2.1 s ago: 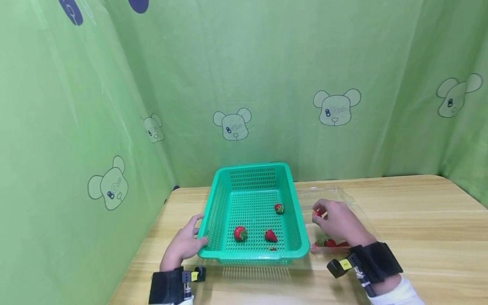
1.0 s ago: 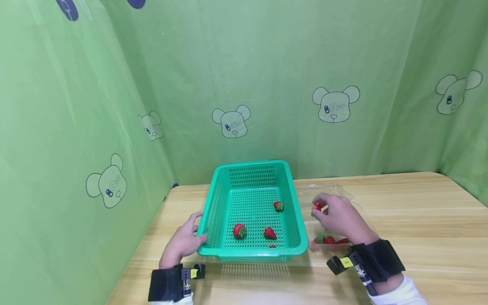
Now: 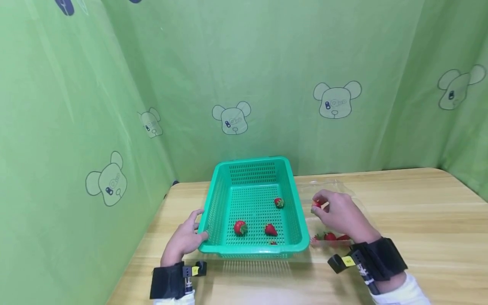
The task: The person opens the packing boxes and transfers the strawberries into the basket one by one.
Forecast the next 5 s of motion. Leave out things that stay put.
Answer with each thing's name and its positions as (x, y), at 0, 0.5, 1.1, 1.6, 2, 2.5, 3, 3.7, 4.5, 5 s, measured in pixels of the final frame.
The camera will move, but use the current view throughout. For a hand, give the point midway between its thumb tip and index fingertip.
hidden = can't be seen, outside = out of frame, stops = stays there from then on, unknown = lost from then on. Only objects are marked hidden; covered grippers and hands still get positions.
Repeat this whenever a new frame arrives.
small red strawberry: (317, 205) (314, 204) (313, 204) (313, 203) (310, 202) (306, 201) (301, 202) (289, 201) (284, 229) (284, 229)
right hand: (323, 205) (321, 205) (319, 205) (318, 203) (316, 202) (312, 202) (308, 202) (298, 200) (315, 198) (330, 204)

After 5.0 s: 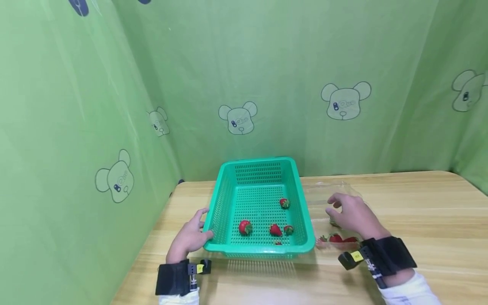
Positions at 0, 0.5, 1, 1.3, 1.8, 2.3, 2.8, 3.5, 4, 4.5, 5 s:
pointed red strawberry: (335, 221) (337, 217) (337, 219) (337, 218) (335, 216) (333, 208) (332, 207) (328, 203) (325, 203) stops
right hand: (336, 206) (342, 217) (346, 223) (346, 223) (343, 220) (340, 211) (338, 208) (335, 204) (332, 204) (330, 204) (328, 204)

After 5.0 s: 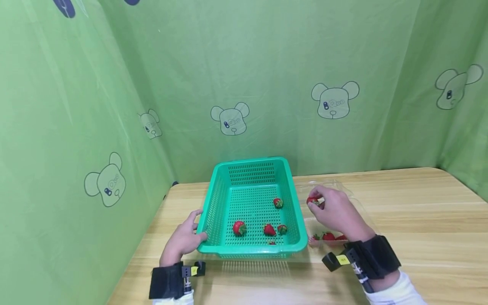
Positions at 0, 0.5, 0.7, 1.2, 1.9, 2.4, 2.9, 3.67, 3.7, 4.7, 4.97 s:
pointed red strawberry: (313, 201) (311, 201) (310, 202) (307, 202) (302, 205) (301, 205) (298, 208) (296, 209) (296, 209) (263, 240) (263, 240)
right hand: (320, 202) (318, 201) (316, 201) (313, 203) (308, 205) (307, 206) (304, 208) (301, 210) (301, 210) (305, 207) (308, 207)

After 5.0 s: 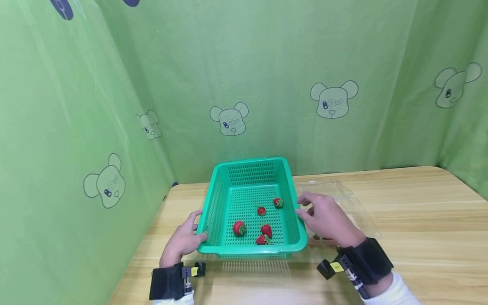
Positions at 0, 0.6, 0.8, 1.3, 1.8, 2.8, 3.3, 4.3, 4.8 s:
round red strawberry: (313, 240) (313, 240) (313, 240) (313, 240) (314, 238) (312, 223) (313, 214) (308, 206) (300, 208)
right hand: (308, 207) (317, 213) (325, 218) (328, 228) (325, 237) (322, 226) (321, 216) (316, 207) (308, 210)

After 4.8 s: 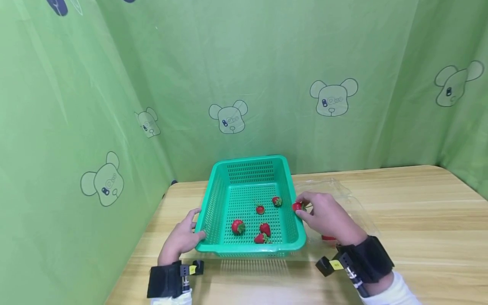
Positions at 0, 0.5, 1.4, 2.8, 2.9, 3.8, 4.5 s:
round red strawberry: (299, 207) (292, 211) (279, 234) stops
dark red strawberry: (327, 238) (327, 238) (327, 238) (323, 233) (323, 233) (324, 233) (325, 227)
right hand: (306, 209) (300, 212) (320, 213) (334, 237) (335, 237) (330, 230) (330, 221)

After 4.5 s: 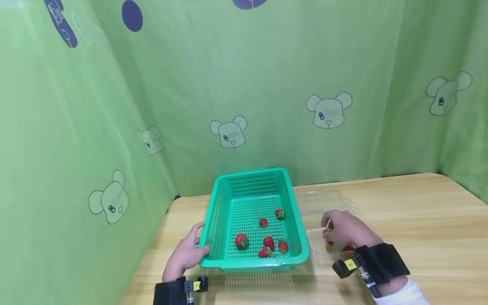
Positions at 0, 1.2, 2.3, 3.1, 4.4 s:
dark red strawberry: (329, 237) (324, 229) (319, 223) (312, 220) (302, 221)
right hand: (334, 231) (328, 224) (322, 218) (316, 216) (305, 219)

